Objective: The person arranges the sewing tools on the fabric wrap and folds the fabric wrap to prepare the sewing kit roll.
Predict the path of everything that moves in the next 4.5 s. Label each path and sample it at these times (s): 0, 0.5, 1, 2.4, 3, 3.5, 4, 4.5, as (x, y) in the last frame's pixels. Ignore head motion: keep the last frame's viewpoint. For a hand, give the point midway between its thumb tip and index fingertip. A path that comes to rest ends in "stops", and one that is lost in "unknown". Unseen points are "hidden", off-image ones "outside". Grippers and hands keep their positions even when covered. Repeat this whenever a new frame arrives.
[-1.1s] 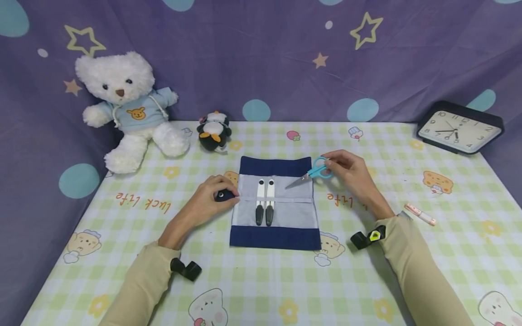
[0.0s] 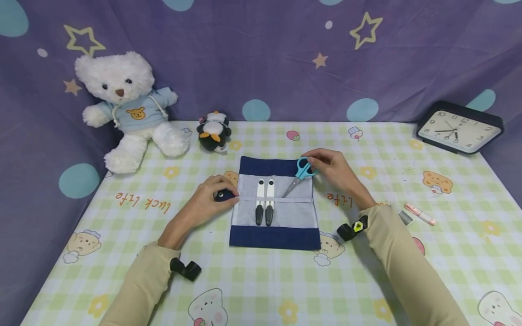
teal-handled scissors: (299, 177) (295, 179) (291, 183) (285, 191) stops
right hand: (300, 158) (293, 160) (288, 162) (277, 170) (275, 175) (274, 177) (274, 178) (279, 174)

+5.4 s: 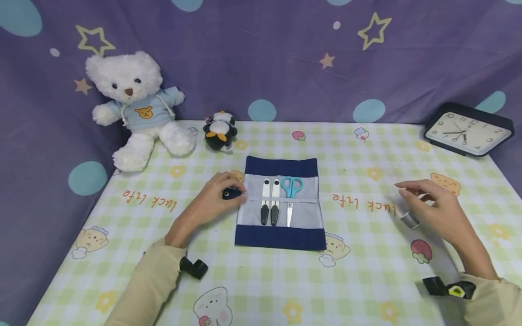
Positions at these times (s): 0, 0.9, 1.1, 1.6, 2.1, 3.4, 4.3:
small gray thread spool: (409, 219) (409, 220) (405, 216) (383, 203) (353, 194) (313, 188) (310, 192)
left hand: (240, 196) (278, 198) (286, 201) (295, 202) stops
right hand: (392, 189) (405, 224) (402, 218) (379, 205) (350, 192) (308, 183) (304, 187)

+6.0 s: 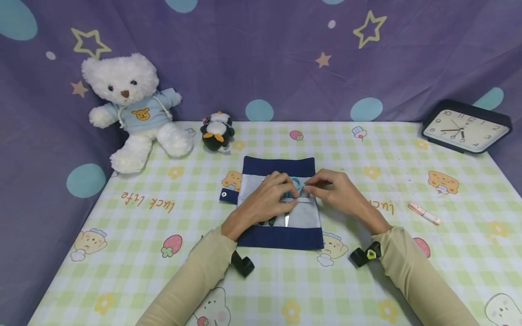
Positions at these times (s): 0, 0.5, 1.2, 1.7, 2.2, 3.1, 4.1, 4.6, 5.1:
right hand: (299, 188) (299, 187) (299, 189) (299, 191) (299, 194) (298, 195) (305, 187) (338, 184) (388, 191)

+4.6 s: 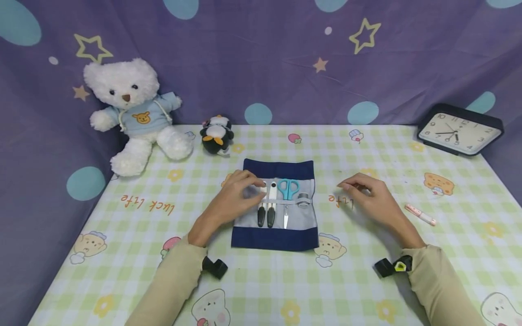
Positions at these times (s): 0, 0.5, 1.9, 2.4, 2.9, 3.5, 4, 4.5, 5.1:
white and pink marking pen: (420, 215) hidden (420, 214) (422, 214) (414, 209) (387, 196) (356, 182) (324, 174) (292, 169)
left hand: (259, 192) (236, 193) (234, 201) stops
right hand: (336, 186) (385, 192) (428, 220) (430, 216) (423, 210) (395, 195) (363, 180) (328, 170) (295, 164)

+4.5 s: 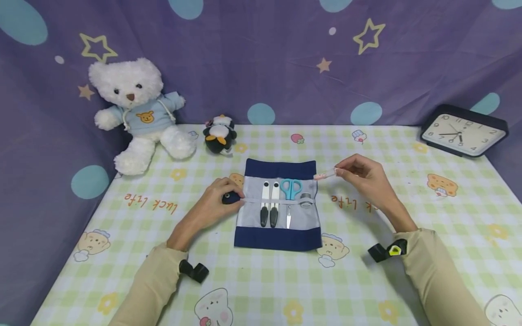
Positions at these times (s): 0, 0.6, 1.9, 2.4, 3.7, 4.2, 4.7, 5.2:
white and pink marking pen: (327, 174) (295, 169) (257, 185) (255, 185) (251, 186) stops
right hand: (331, 170) (298, 164) (256, 178) (253, 177) (245, 176) (243, 179) stops

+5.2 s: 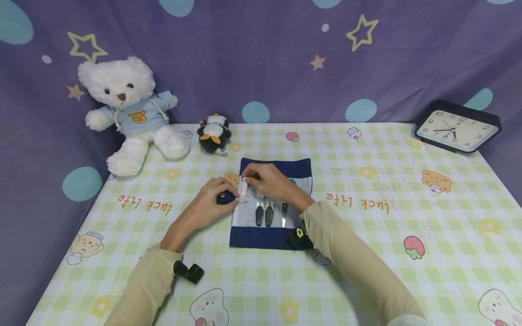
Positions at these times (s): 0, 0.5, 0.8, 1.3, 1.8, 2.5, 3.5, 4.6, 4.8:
teal-handled scissors: (285, 207) (285, 207) (285, 207) (285, 207) (285, 207) (285, 207) (285, 207) (289, 199) (291, 199)
left hand: (233, 200) (233, 200) (234, 200) (233, 200) (233, 199) (233, 200) (212, 197) (225, 241) (222, 228)
right hand: (237, 180) (237, 183) (237, 184) (236, 187) (235, 186) (236, 184) (293, 153) (305, 161) (310, 164)

